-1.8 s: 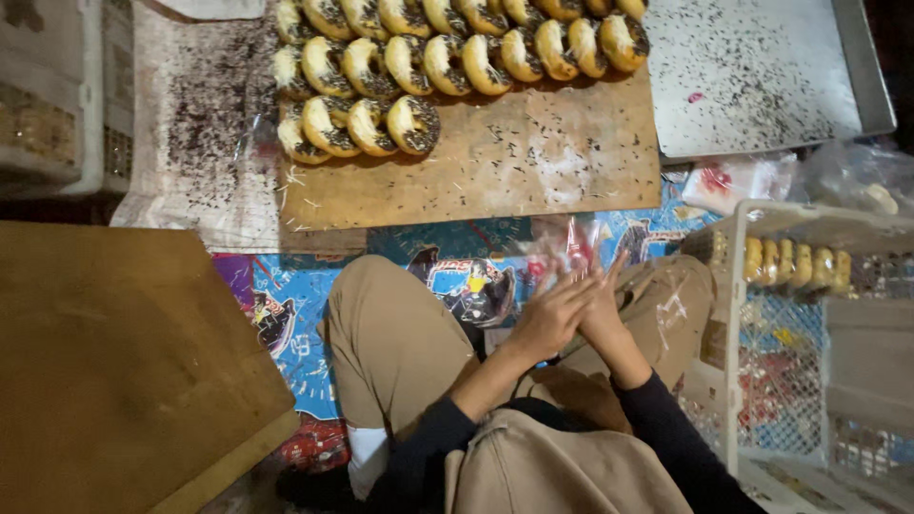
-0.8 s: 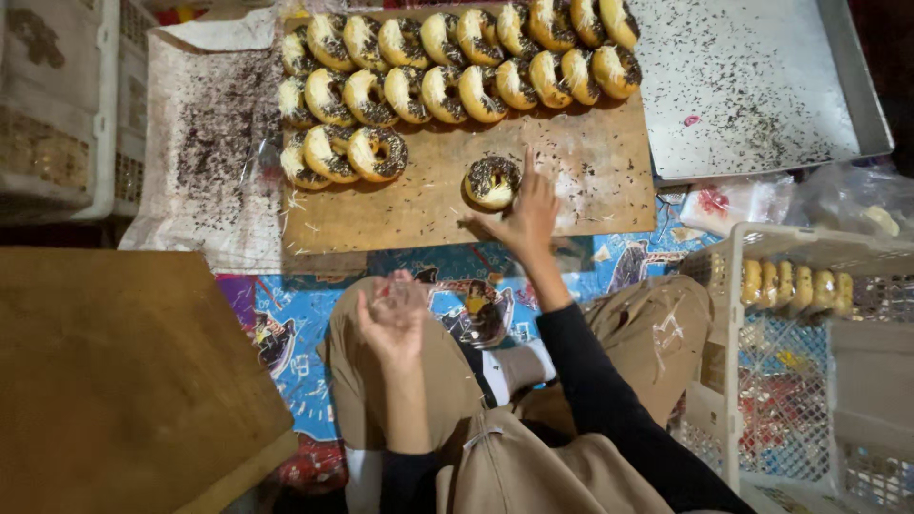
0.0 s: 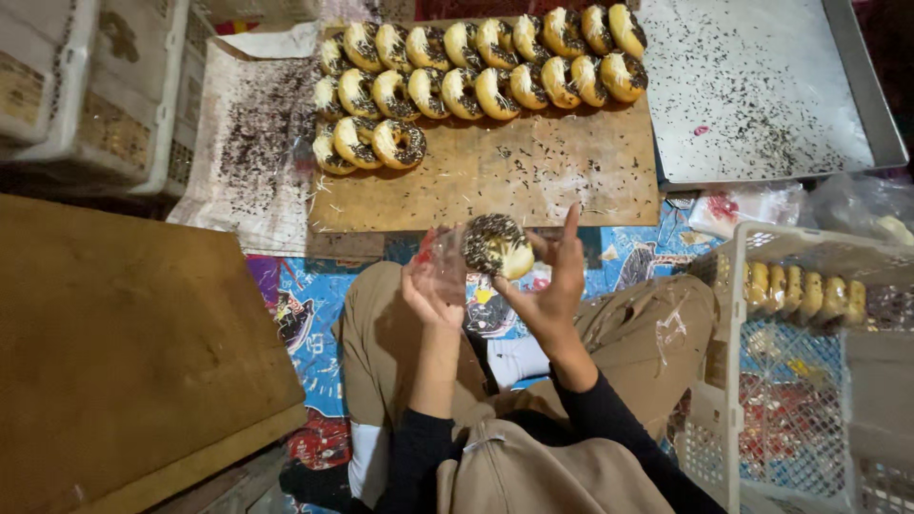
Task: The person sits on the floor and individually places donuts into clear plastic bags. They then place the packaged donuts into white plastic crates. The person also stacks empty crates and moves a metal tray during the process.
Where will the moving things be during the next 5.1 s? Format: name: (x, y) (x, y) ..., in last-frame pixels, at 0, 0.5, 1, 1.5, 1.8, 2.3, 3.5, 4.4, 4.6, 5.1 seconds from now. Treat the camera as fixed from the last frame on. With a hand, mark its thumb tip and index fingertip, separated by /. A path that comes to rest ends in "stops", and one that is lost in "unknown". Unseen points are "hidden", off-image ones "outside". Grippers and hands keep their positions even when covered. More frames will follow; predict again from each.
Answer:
chocolate and cheese topped donut: (497, 248) (481, 270) (485, 273) (511, 298) (500, 295) (438, 295) (463, 273) stops
chocolate and cheese topped donut: (398, 144) (398, 144) (398, 144) (398, 144) (398, 144) (398, 144) (398, 144) (396, 144) (444, 170) (440, 184)
clear plastic bag with red logo: (440, 261) (468, 266) (480, 273) (520, 297) (508, 294) (439, 295) (463, 274) stops
clear plastic bag with red logo: hidden hidden hidden hidden hidden (550, 284) (550, 278) (375, 280) (360, 300) (369, 288)
left hand: (414, 262)/(434, 232) (436, 271)/(435, 226) (477, 283)/(453, 245) (512, 308)/(503, 306) (502, 316)/(502, 306) (416, 274)/(414, 276) (538, 268)/(557, 278) (344, 282)/(353, 272) (334, 297)/(346, 284) (334, 288)/(355, 273)
right hand: (493, 273)/(574, 206) (477, 301)/(533, 218) (510, 282)/(548, 227) (539, 296)/(527, 282) (536, 306)/(537, 295) (467, 284)/(469, 288) (553, 301)/(552, 278) (394, 174)/(429, 121) (473, 198)/(485, 133) (448, 211)/(481, 142)

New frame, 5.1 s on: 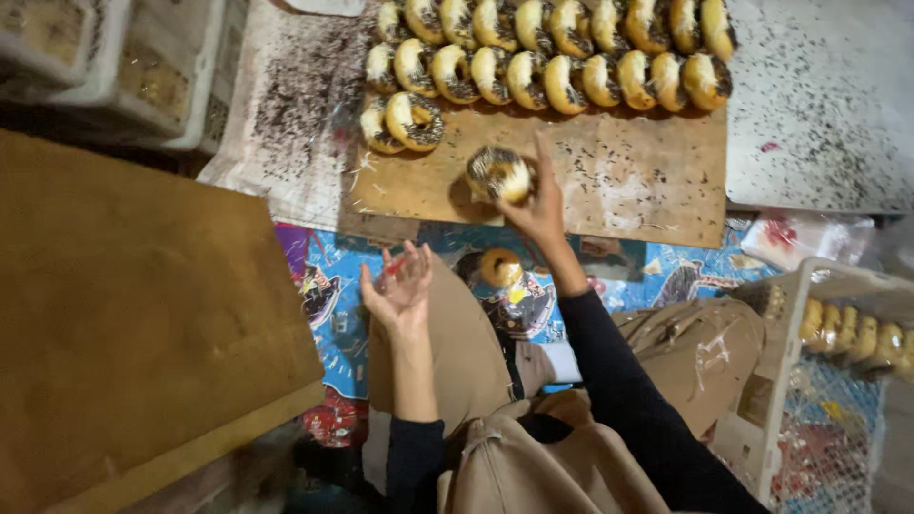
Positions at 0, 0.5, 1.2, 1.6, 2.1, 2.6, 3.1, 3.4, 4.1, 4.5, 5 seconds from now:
chocolate and cheese topped donut: (500, 177) (500, 279) (561, 350) (585, 327) (570, 318) (494, 300) (464, 318) (495, 273) (502, 268) stops
chocolate and cheese topped donut: (414, 121) (414, 121) (414, 121) (414, 121) (414, 121) (414, 121) (414, 121) (414, 121) (414, 121) (417, 121) (534, 188)
clear plastic bag with red logo: (398, 271) (479, 265) (554, 341) (580, 316) (566, 312) (491, 300) (465, 318) (494, 275) (502, 269) stops
clear plastic bag with red logo: hidden hidden hidden hidden hidden hidden (585, 290) (582, 277) (533, 299) (351, 288) (400, 284)
left hand: (363, 266)/(384, 253) (450, 266)/(455, 231) (553, 311)/(544, 288) (570, 343)/(563, 327) (558, 340)/(562, 329) (479, 251)/(477, 251) (448, 307)/(437, 313) (478, 268)/(471, 256) (539, 291)/(522, 258) (325, 290)/(337, 279) (368, 279)/(384, 266)
right hand: (494, 202)/(541, 133) (494, 302)/(562, 221) (589, 313)/(583, 269) (594, 327)/(587, 298) (572, 345)/(567, 333) (538, 295)/(534, 263) (523, 316)/(522, 322) (595, 255)/(597, 244) (536, 304)/(554, 251) (404, 140)/(449, 88) (562, 225)/(601, 144)

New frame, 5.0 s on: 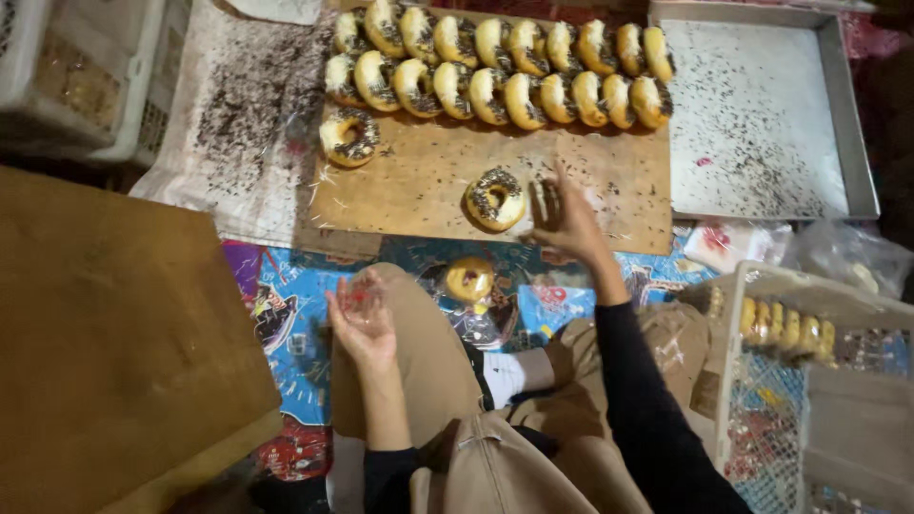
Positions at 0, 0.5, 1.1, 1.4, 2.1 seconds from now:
chocolate and cheese topped donut: (494, 200) (505, 259) (462, 285) (442, 264) (527, 304)
clear plastic bag with red logo: (361, 300) (401, 276) (444, 280) (451, 271) (543, 312)
left hand: (328, 296)/(343, 282) (359, 272)/(383, 255) (433, 291)/(446, 232) (476, 302)/(484, 235) (527, 336)/(519, 323)
right hand: (522, 236)/(555, 158) (496, 286)/(558, 217) (480, 315)/(549, 248) (506, 318)/(548, 262) (557, 334)/(555, 294)

